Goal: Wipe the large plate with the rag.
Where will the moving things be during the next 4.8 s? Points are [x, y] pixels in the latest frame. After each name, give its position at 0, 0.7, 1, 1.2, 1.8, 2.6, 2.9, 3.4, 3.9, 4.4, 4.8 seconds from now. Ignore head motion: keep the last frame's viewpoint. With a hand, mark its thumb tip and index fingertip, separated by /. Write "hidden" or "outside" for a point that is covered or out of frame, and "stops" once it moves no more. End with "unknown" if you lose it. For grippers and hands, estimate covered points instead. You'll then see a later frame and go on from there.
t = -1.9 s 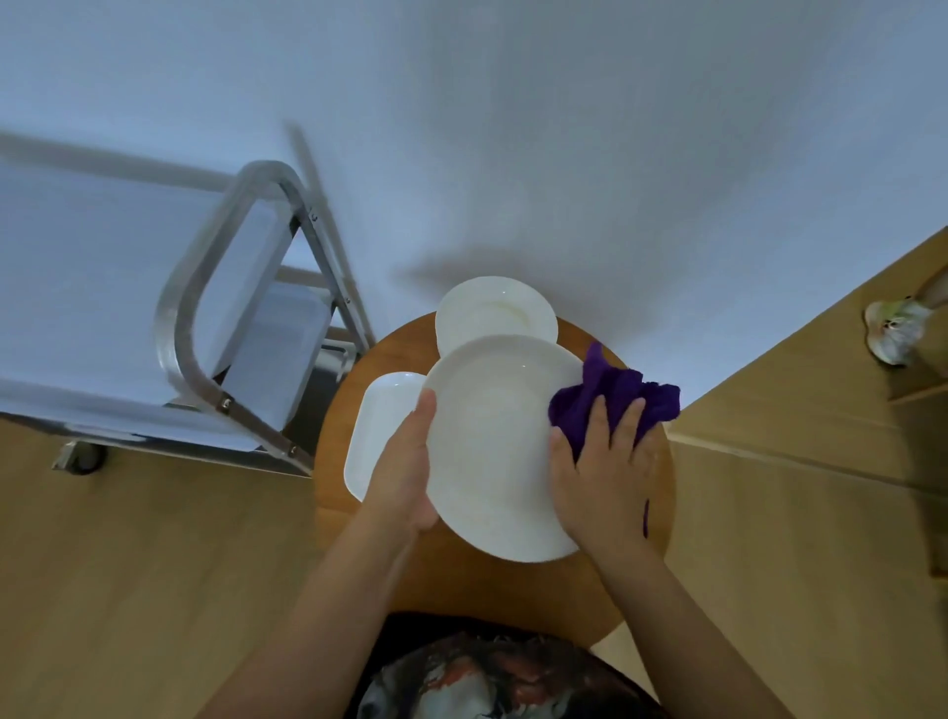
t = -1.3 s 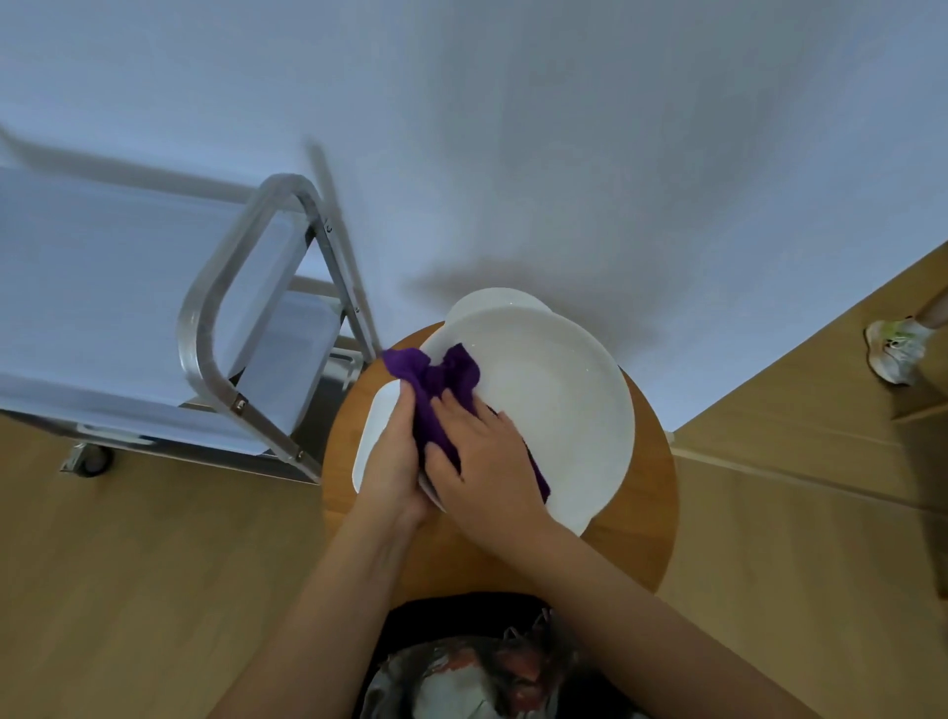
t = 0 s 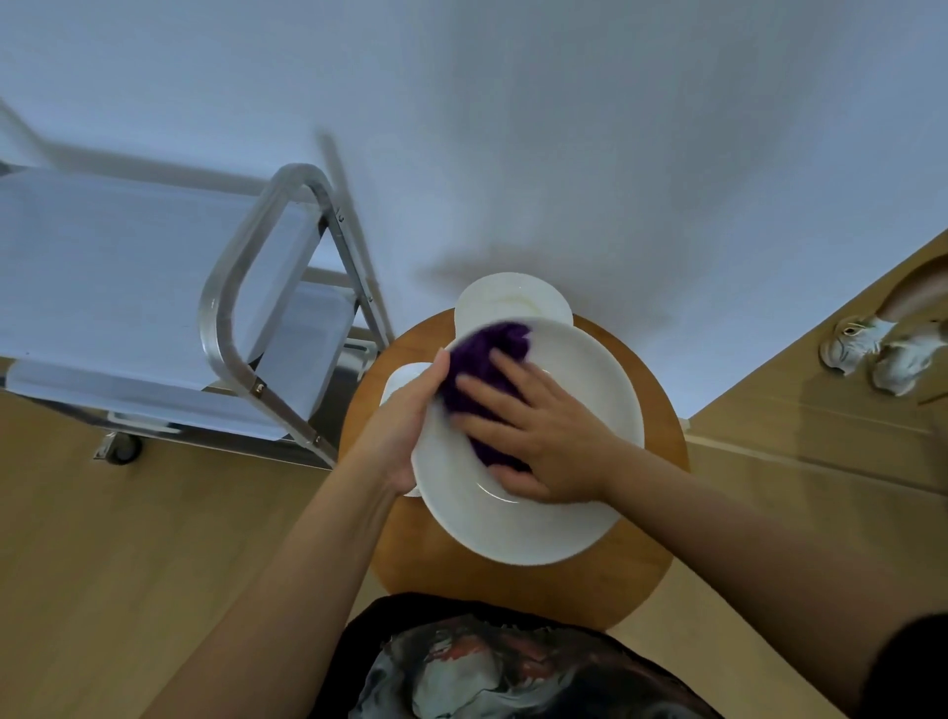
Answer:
purple rag: [486, 385] [467, 438] [483, 423] [612, 376] [617, 357] [556, 369] [644, 363] [624, 358] [577, 403] [555, 382] [579, 450]
large round white plate: [527, 442] [498, 399] [506, 393] [513, 398] [465, 415] [489, 427] [523, 389] [536, 435] [508, 393] [521, 413] [525, 368]
left hand: [444, 353]/[486, 365] [421, 348]/[443, 372] [435, 320]/[449, 345] [408, 319]/[406, 337] [410, 332]/[402, 395] [407, 331]/[416, 392] [404, 343]/[441, 363] [455, 333]/[499, 357] [464, 331]/[475, 343] [522, 372]/[525, 398] [540, 396]/[520, 413]
right hand: [483, 455]/[457, 411] [444, 502]/[450, 427] [459, 458]/[458, 393] [551, 384]/[564, 330] [580, 371]/[607, 313] [530, 418]/[555, 309] [598, 368]/[663, 335] [605, 371]/[603, 338] [549, 405]/[589, 378] [551, 392]/[536, 385] [586, 425]/[571, 427]

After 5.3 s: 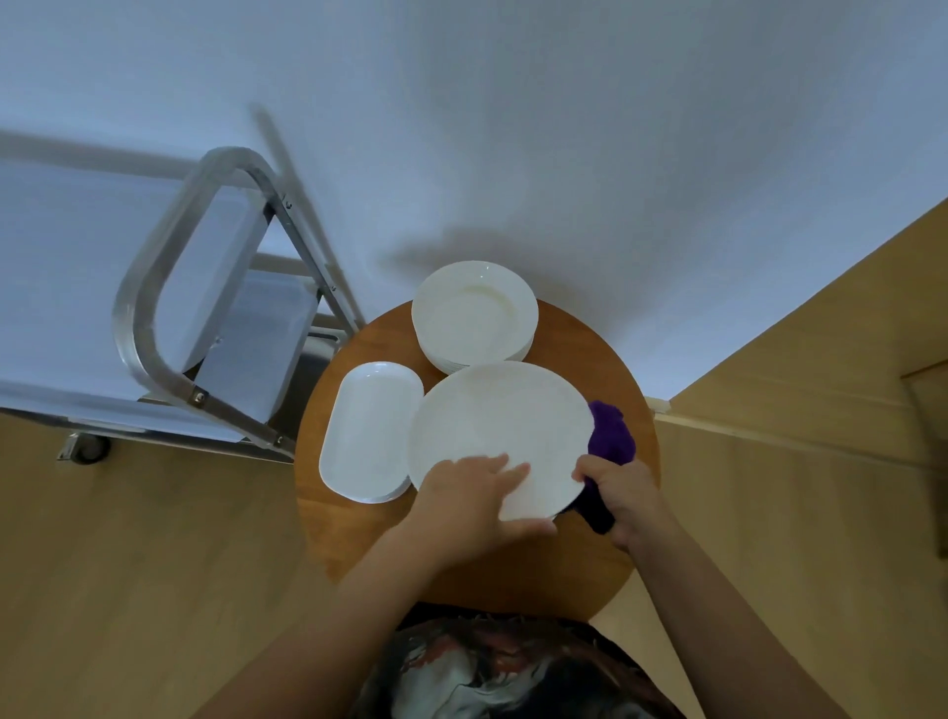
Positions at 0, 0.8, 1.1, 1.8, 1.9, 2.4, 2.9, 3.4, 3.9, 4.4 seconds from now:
purple rag: [607, 452] [585, 430] [583, 434] [581, 406] [572, 402] [579, 405] [585, 436] [587, 420] [572, 415] [557, 394]
large round white plate: [501, 442] [506, 485] [504, 493] [501, 495] [503, 492] [502, 497] [504, 496] [502, 495] [512, 509] [512, 509]
left hand: [545, 515]/[527, 452] [447, 480]/[451, 480] [444, 482]/[447, 492] [451, 467]/[437, 469] [457, 428]/[443, 429] [462, 422]/[454, 422] [451, 421]/[458, 420] [453, 421]/[453, 425] [468, 423]/[450, 418] [448, 347]/[436, 358]
right hand: [566, 474]/[579, 462] [579, 469]/[584, 454] [574, 470]/[581, 456] [567, 422]/[580, 403] [555, 421]/[570, 399] [561, 422]/[575, 403] [571, 458]/[581, 442] [565, 436]/[584, 418] [549, 434]/[567, 413] [536, 413]/[553, 389]

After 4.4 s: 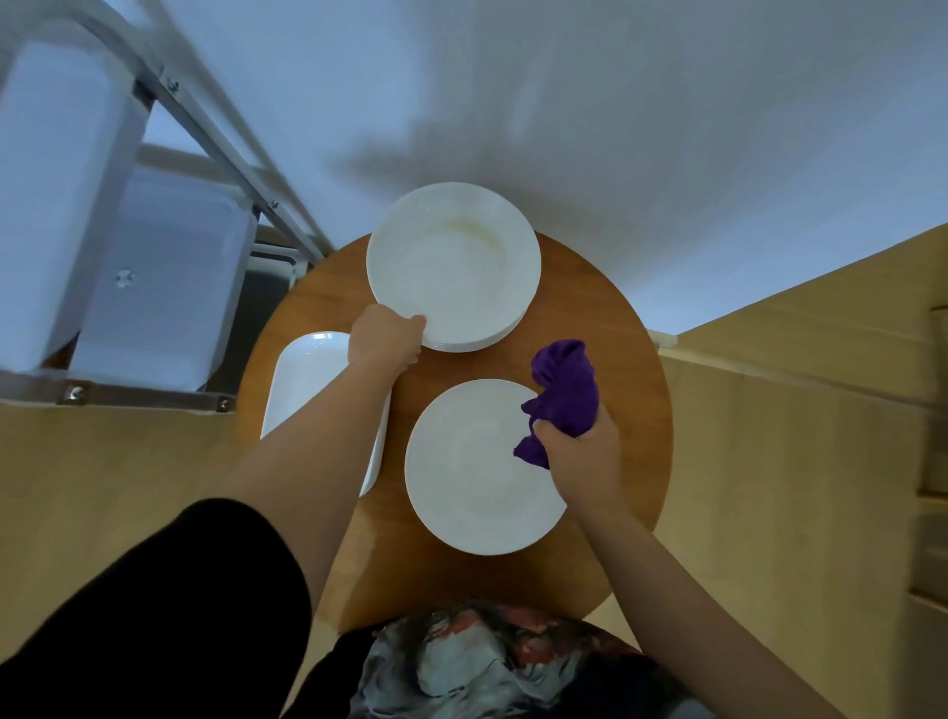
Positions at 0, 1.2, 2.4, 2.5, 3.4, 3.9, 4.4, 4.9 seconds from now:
purple rag: [561, 396] [637, 391] [481, 435] [428, 453] [476, 459] [349, 578] [293, 570] [479, 536]
large round white plate: [453, 262] [486, 383] [467, 559] [459, 548] [409, 497] [453, 547] [411, 420] [379, 493]
left hand: [419, 311]/[403, 324] [395, 412]/[394, 401] [250, 530]/[360, 465] [237, 519]/[351, 452] [221, 413]/[336, 392] [240, 463]/[386, 442] [145, 332]/[332, 373] [71, 413]/[255, 393]
right hand: [531, 419]/[557, 388] [582, 424]/[599, 405] [390, 463]/[436, 366] [332, 501]/[365, 388] [506, 536]/[500, 496] [350, 644]/[248, 548] outside/[318, 448] [372, 562]/[419, 486]

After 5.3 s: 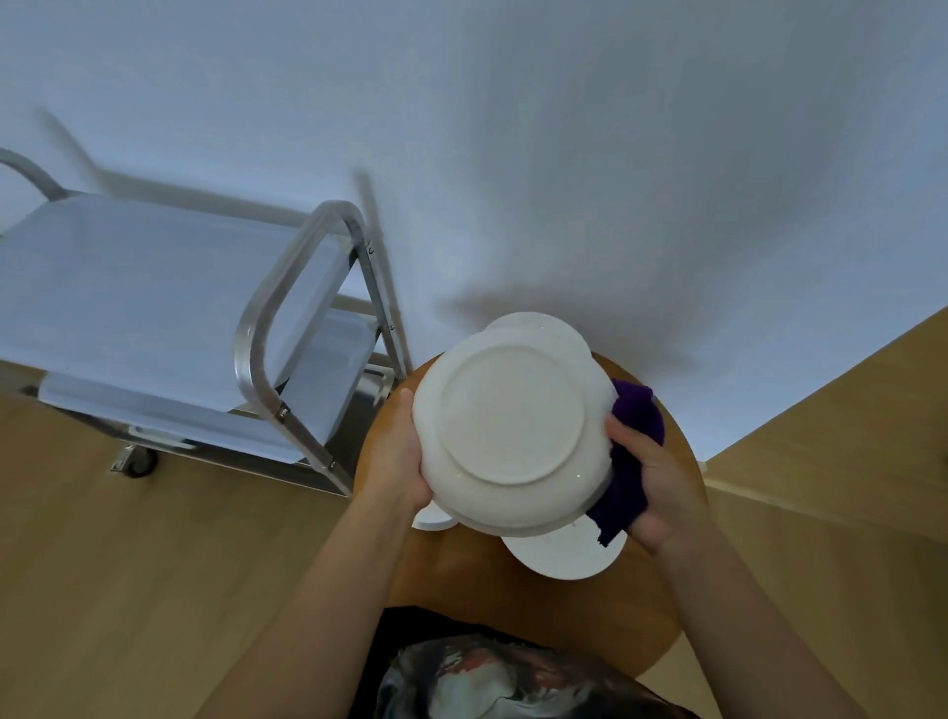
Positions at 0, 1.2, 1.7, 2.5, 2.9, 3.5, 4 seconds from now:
purple rag: [628, 457] [606, 431] [611, 432] [605, 445] [636, 477] [667, 521] [671, 510]
large round white plate: [515, 430] [525, 397] [523, 435] [560, 402] [545, 440] [556, 532] [551, 524]
left hand: [422, 383]/[446, 399] [423, 342]/[458, 357] [468, 359]/[487, 358] [595, 448]/[572, 473] [594, 510]/[599, 452] [487, 531]/[489, 519] [504, 518]/[499, 509]
right hand: [594, 421]/[583, 412] [587, 406]/[600, 385] [597, 397]/[605, 380] [599, 409]/[566, 410] [596, 457]/[599, 442] [643, 524]/[656, 499] [654, 509]/[668, 480]

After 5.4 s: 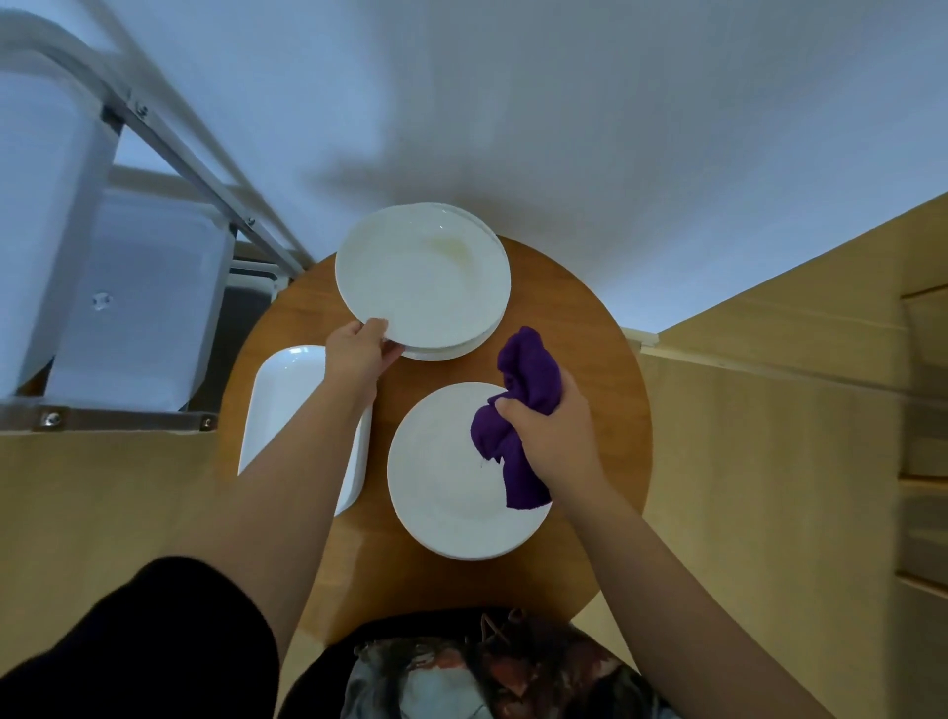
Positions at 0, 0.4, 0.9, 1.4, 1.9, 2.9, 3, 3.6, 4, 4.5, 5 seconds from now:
purple rag: [520, 408] [551, 397] [562, 436] [365, 513] [331, 537] [324, 686] [422, 640] [340, 563] [443, 564] outside [399, 604]
large round white plate: [424, 276] [401, 340] [318, 532] outside outside outside outside outside outside hidden hidden
left hand: [379, 319]/[384, 316] [346, 370]/[358, 361] [283, 448]/[292, 429] [211, 434]/[304, 415] [240, 467]/[331, 452] [189, 478]/[276, 457] [183, 486]/[266, 442] [182, 481]/[294, 438] [120, 412]/[219, 394] [192, 411]/[290, 419] [125, 381]/[78, 528]
right hand: [496, 398]/[522, 360] [524, 375]/[530, 357] [520, 445]/[544, 409] [328, 640]/[299, 473] [338, 596]/[270, 504] [329, 638]/[308, 679] [436, 549]/[388, 633] [203, 611]/[205, 460] [424, 636]/[395, 592] outside/[367, 717] outside/[287, 469]

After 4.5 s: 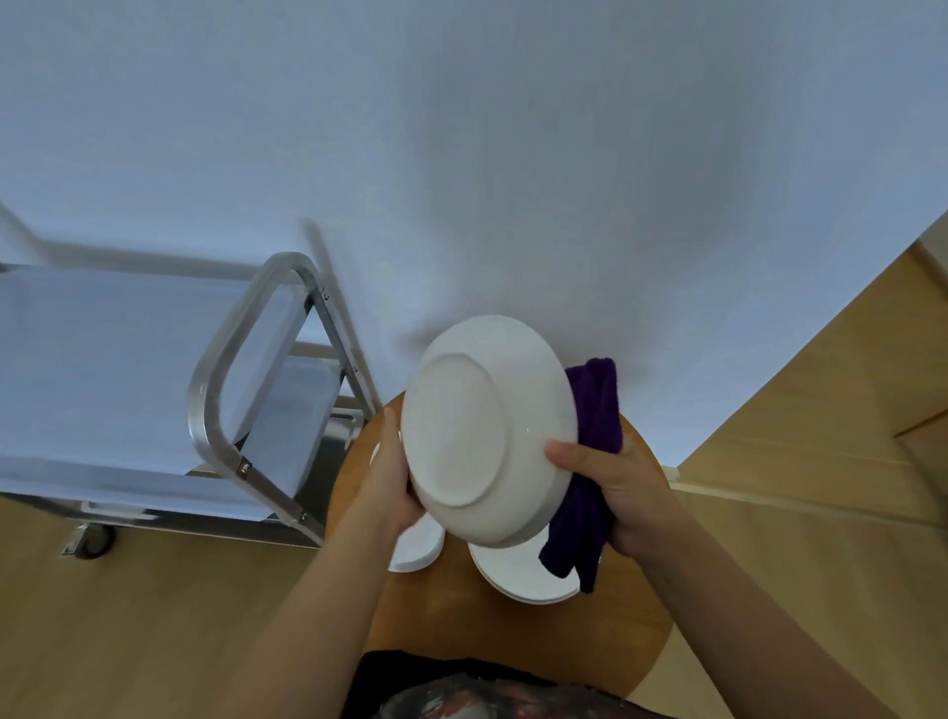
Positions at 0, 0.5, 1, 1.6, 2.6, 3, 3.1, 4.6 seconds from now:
purple rag: [590, 467] [556, 366] [553, 398] [609, 429] [564, 379] [507, 412] [511, 435] [644, 520]
large round white plate: [489, 431] [468, 437] [476, 427] [513, 470] [506, 411] [496, 392] [499, 401] [553, 503]
left hand: [407, 400]/[443, 421] [431, 345]/[405, 401] [406, 347]/[387, 412] [425, 357]/[474, 383] [497, 353]/[505, 358] [463, 352]/[486, 375] [455, 360]/[469, 385] [478, 514]/[473, 502]
right hand: [536, 452]/[546, 411] [512, 432]/[521, 331] [518, 424]/[550, 310] [576, 420]/[564, 373] [541, 355]/[555, 346] [468, 456]/[488, 386] [478, 480]/[495, 411] [607, 480]/[622, 481]

